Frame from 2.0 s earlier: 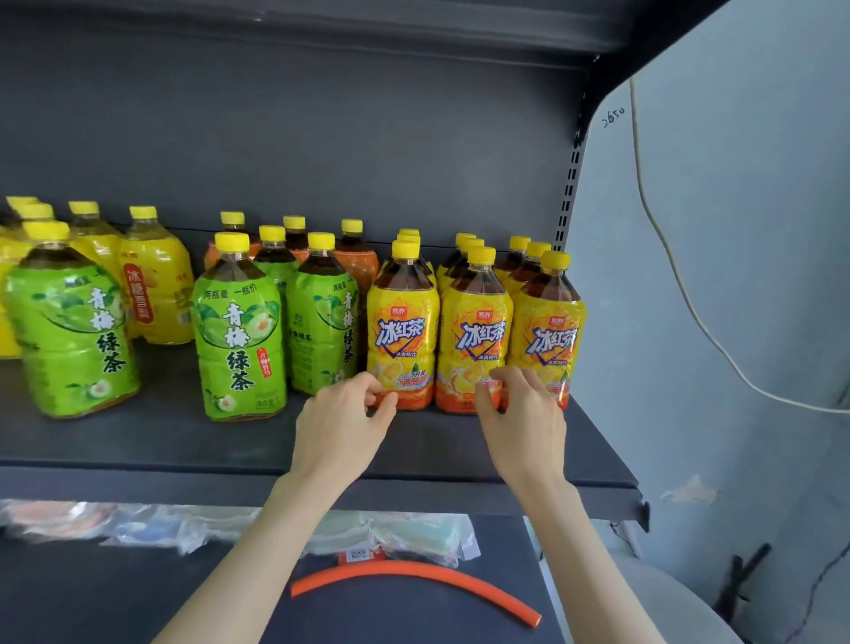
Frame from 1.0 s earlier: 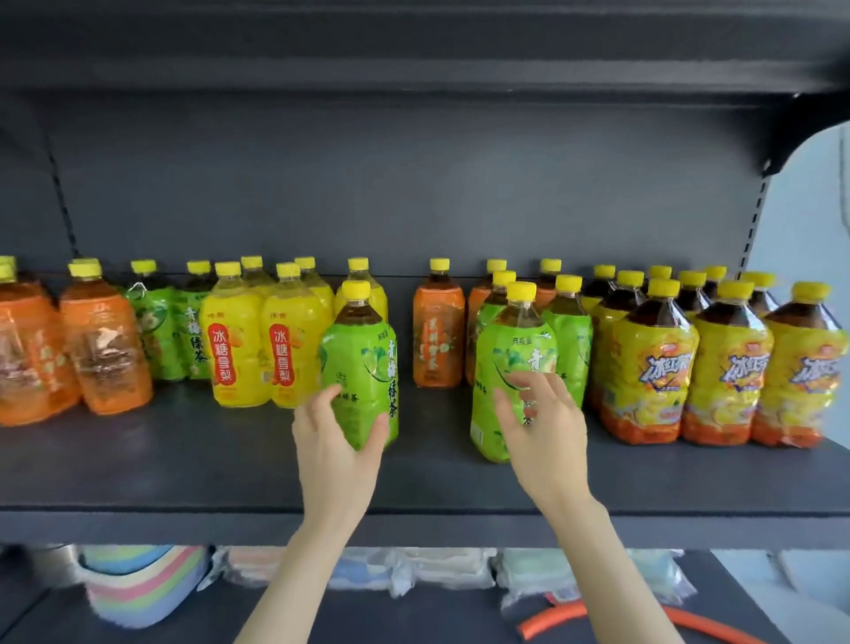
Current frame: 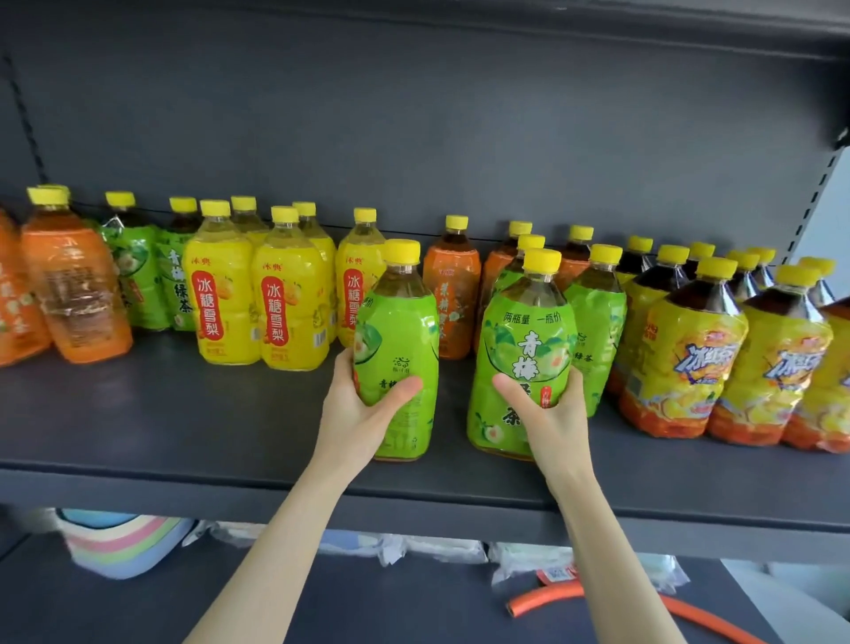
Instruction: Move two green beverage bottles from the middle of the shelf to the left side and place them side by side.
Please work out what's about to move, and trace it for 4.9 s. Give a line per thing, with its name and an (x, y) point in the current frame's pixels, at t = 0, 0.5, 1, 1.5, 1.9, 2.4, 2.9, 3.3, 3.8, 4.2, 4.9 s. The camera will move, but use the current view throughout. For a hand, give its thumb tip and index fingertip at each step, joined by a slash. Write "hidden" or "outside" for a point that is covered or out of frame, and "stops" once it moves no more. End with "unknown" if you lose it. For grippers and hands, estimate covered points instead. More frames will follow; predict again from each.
green plum tea bottle: (397, 361) (202, 355) outside outside outside outside outside (35, 318) (120, 312) stops
green plum tea bottle: (523, 364) (341, 336) (108, 318) (147, 309) (146, 300) (157, 290) (160, 287) (157, 254) stops
left hand: (420, 381)/(384, 339) (205, 375)/(194, 334) outside outside outside outside outside (1, 342)/(7, 296) (73, 328)/(98, 296) (72, 328)/(87, 294) (69, 329)/(86, 309)
right hand: (492, 379)/(532, 353) (297, 363)/(346, 326) (52, 333)/(112, 302) (82, 320)/(168, 298) (111, 327)/(170, 303) (123, 308)/(185, 297) (131, 307)/(184, 308) (22, 299)/(73, 287) (100, 327)/(147, 290) (101, 328)/(143, 291) (93, 328)/(149, 302)

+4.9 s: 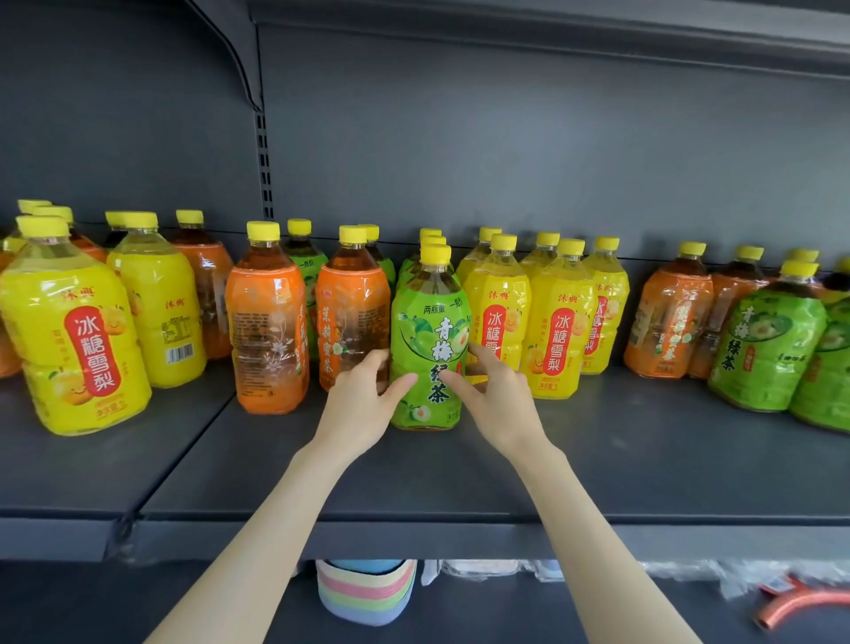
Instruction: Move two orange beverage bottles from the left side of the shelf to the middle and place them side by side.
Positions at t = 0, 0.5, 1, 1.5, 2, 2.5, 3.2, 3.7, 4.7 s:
orange jasmine tea bottle: (267, 327) (267, 327) (271, 326) (201, 336) (182, 343) (178, 360) (717, 450) (761, 376) (760, 378)
orange jasmine tea bottle: (353, 316) (353, 316) (314, 313) (250, 330) (259, 344) (282, 375) outside (826, 383) (705, 347)
left hand: (413, 371)/(401, 348) (291, 339)/(291, 342) (268, 312)/(257, 268) (167, 317)/(196, 276) (180, 341)/(162, 305) (189, 353)/(157, 300) (804, 434)/(689, 355) (818, 358)/(730, 316) (816, 375)/(722, 333)
right hand: (440, 369)/(462, 339) (374, 343)/(376, 342) (317, 285)/(370, 245) (251, 294)/(318, 243) (252, 328)/(293, 318) (264, 341)/(307, 339) outside outside (769, 356)/(773, 334)

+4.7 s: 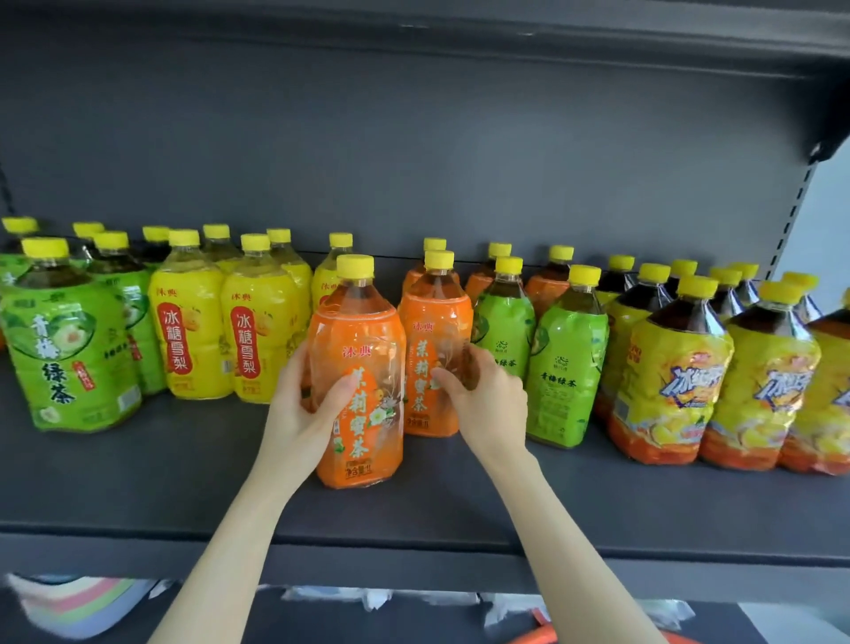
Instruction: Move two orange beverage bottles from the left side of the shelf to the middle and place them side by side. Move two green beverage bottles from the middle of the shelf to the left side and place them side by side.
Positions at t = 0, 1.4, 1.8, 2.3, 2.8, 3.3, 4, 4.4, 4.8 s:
orange jasmine tea bottle: (357, 381) (427, 362) (427, 360) (429, 360) (422, 356) stops
orange jasmine tea bottle: (436, 351) (429, 302) stops
green plum tea bottle: (502, 329) (502, 329) (502, 329) (502, 329) (502, 329) (501, 342) (514, 366) (517, 404) (509, 407)
green plum tea bottle: (567, 363) (567, 363) (567, 363) (567, 363) (567, 363) (582, 378) (641, 406) (642, 415) (659, 433)
left hand: (355, 378)/(334, 332) (420, 358)/(396, 331) (417, 359)/(405, 332) (419, 364)/(413, 339) (479, 409)/(474, 398) (528, 316)/(491, 286) (575, 334)/(517, 288) (578, 401)/(507, 347) (581, 447)/(523, 385)
right hand: (435, 359)/(473, 336) (427, 377)/(448, 337) (423, 369)/(453, 330) (428, 373)/(454, 337) (557, 366)/(599, 328) (565, 389)/(636, 330) (620, 425)/(707, 350) (673, 424)/(665, 390) (668, 463)/(661, 398)

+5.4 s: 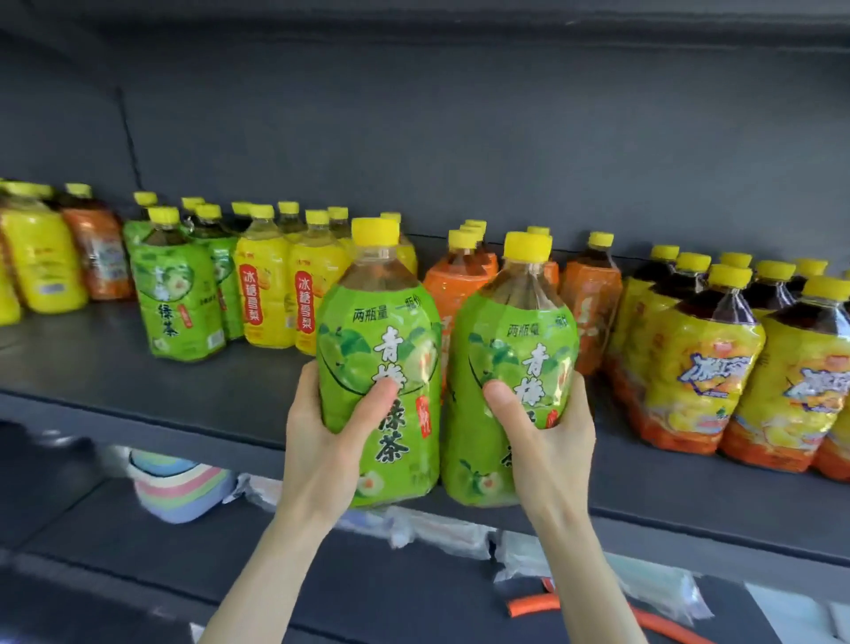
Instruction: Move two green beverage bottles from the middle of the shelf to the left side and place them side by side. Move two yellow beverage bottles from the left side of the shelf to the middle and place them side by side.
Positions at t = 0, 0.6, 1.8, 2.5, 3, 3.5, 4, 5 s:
green plum tea bottle: (379, 372) outside (43, 280) (98, 273) (121, 266) (128, 264) (118, 263) (117, 262)
green plum tea bottle: (510, 378) (109, 339) (110, 288) (142, 276) (162, 270) (168, 268) (154, 266) (156, 269)
left hand: (392, 390)/(370, 352) outside (12, 288)/(42, 259) (71, 296)/(77, 266) (99, 288)/(99, 280) (104, 286)/(108, 277) (88, 292)/(95, 272) outside
right hand: (491, 397)/(518, 363) (39, 334)/(129, 314) (54, 284)/(137, 282) (107, 302)/(150, 285) (130, 294)/(172, 277) (138, 293)/(174, 275) (118, 300)/(149, 285) outside

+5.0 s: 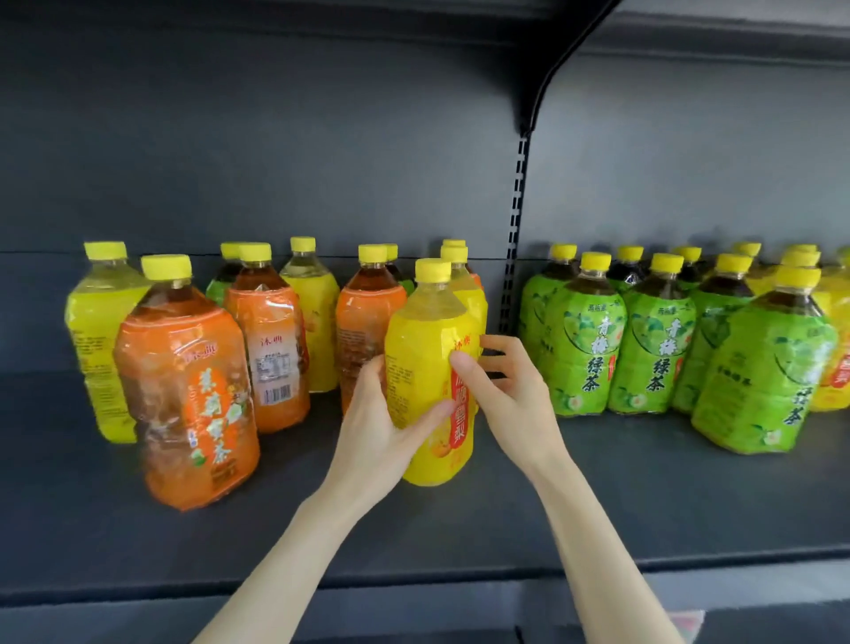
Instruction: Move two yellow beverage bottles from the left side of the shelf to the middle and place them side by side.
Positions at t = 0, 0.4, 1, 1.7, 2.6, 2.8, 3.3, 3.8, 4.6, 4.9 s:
yellow pear drink bottle: (432, 378) (371, 378) (372, 393) (401, 410) outside outside outside outside outside (847, 371)
yellow pear drink bottle: (465, 299) (449, 341) (468, 390) (523, 418) outside outside outside outside outside outside
left hand: (459, 404)/(408, 347) (381, 397)/(336, 343) (373, 412)/(345, 358) (414, 393)/(389, 373) outside outside outside outside outside outside
right hand: (458, 353)/(469, 338) (438, 335)/(490, 308) (464, 392)/(491, 351) (528, 370)/(527, 370) outside outside outside outside outside outside

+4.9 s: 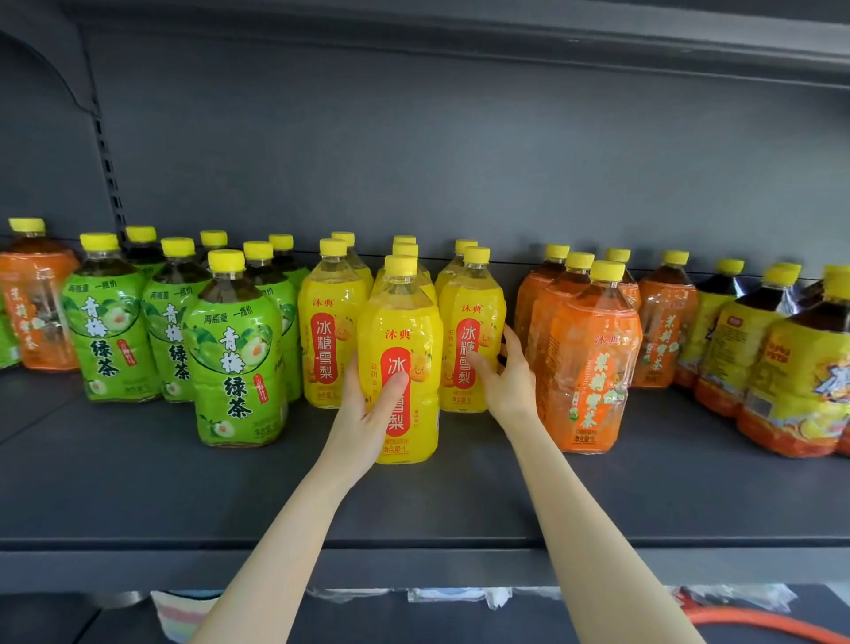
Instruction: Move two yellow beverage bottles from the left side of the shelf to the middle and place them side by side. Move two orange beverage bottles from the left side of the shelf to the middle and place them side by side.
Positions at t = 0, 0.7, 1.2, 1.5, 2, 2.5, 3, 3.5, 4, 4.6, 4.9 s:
yellow pear drink bottle: (400, 368) (405, 362) (412, 357) (410, 354) (423, 344) (423, 344) hidden hidden hidden hidden hidden
left hand: (401, 373)/(378, 333) (396, 400)/(385, 361) (402, 405)/(380, 357) (397, 409)/(379, 374) (248, 427)/(257, 417) outside outside outside outside outside outside
right hand: (472, 348)/(503, 322) (417, 386)/(433, 350) (426, 380)/(442, 345) (425, 385)/(447, 349) (339, 396)/(345, 383) outside outside outside outside outside outside

